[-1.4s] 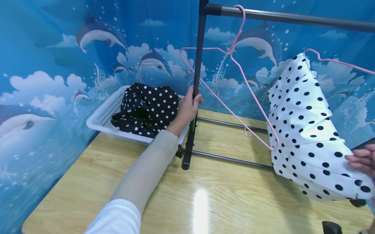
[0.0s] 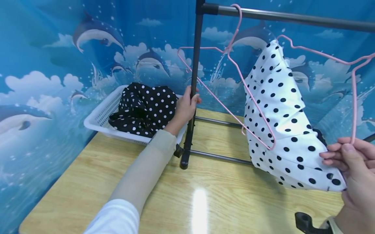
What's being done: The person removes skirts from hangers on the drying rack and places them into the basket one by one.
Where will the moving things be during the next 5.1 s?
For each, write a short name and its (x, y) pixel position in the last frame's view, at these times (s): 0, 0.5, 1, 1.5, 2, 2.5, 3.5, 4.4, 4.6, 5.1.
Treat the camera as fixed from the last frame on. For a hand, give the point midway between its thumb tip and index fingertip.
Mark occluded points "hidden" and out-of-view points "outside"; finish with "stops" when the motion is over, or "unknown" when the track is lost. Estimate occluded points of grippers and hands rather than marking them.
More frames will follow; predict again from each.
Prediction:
white skirt with black polka dots: (280, 125) (276, 123) (276, 121) (272, 121) (275, 120) (274, 121) (270, 124) (266, 127) (265, 129) (268, 138)
pink wire hanger: (349, 68) (344, 68) (344, 68) (338, 67) (346, 66) (341, 67) (335, 68) (331, 71) (329, 74) (323, 83)
left hand: (198, 91) (198, 91) (198, 91) (194, 89) (191, 96) (215, 114) (235, 122) (226, 120) (226, 118) (233, 124)
right hand: (344, 141) (336, 141) (334, 141) (330, 139) (335, 141) (333, 142) (333, 141) (333, 138) (332, 139) (328, 145)

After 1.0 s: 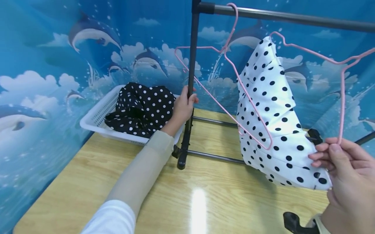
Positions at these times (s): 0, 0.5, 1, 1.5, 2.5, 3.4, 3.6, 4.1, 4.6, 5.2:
white skirt with black polka dots: (272, 121) (268, 121) (271, 120) (270, 121) (266, 124) (263, 128) (262, 130) (265, 138) (261, 141) (258, 141)
pink wire hanger: (340, 68) (333, 67) (342, 66) (336, 67) (331, 68) (327, 71) (325, 74) (319, 82) (307, 88) (302, 91)
left hand: (195, 91) (191, 89) (188, 96) (212, 114) (232, 122) (223, 120) (223, 118) (230, 124) (229, 129) (226, 126)
right hand: (330, 141) (325, 140) (331, 141) (329, 142) (329, 142) (329, 138) (328, 139) (324, 145) (317, 147) (313, 148)

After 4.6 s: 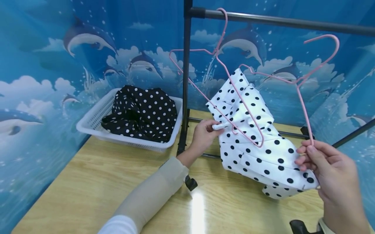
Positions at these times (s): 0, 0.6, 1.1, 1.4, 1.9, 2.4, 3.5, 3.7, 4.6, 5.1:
white skirt with black polka dots: (254, 139) (251, 139) (250, 140) (249, 141) (246, 141) (244, 137) (239, 138) stops
pink wire hanger: (294, 87) (290, 90) (288, 91) (287, 93) (286, 94) (290, 96) (290, 98) stops
left hand: (223, 128) (220, 126) (221, 125) (221, 125) (219, 124) (215, 122) (211, 129) (211, 131) (212, 136) (209, 134)
right hand: (305, 143) (302, 144) (300, 144) (298, 143) (296, 148) (301, 151) (302, 148) (302, 148) (300, 147) (298, 147)

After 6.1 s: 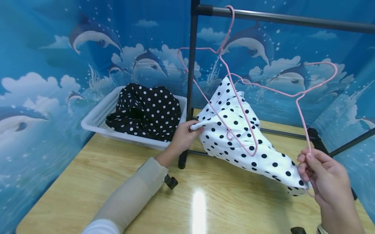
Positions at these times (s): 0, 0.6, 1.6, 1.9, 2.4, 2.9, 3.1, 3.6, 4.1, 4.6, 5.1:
pink wire hanger: (293, 100) (292, 102) (295, 104) (296, 104) (295, 104) (294, 104) (294, 105) (297, 107) (303, 113) (303, 111) (305, 107)
left hand: (204, 128) (202, 129) (203, 135) (202, 137) (200, 135) (196, 132) (194, 130) (191, 124) (188, 118) (189, 127) (189, 138)
right hand: (304, 150) (304, 151) (305, 149) (305, 148) (303, 149) (304, 151) (305, 153) (310, 157) (318, 164) (317, 161) (314, 154)

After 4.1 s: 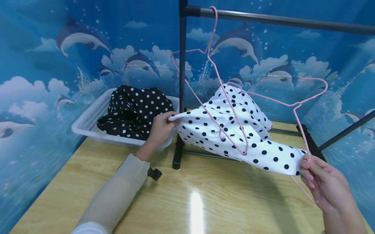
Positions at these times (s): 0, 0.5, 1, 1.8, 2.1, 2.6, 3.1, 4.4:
white skirt with black polka dots: (233, 130) (234, 131) (234, 131) (235, 130) (233, 129) (229, 129) (225, 127) (202, 135)
pink wire hanger: (291, 109) (291, 108) (292, 103) (288, 103) (286, 104) (285, 104) (285, 105) (297, 107)
left hand: (181, 118) (182, 127) (183, 138) (178, 131) (175, 127) (171, 121) (166, 118) (140, 115)
right hand: (306, 158) (305, 155) (303, 149) (295, 145) (294, 146) (293, 148) (295, 148) (303, 152)

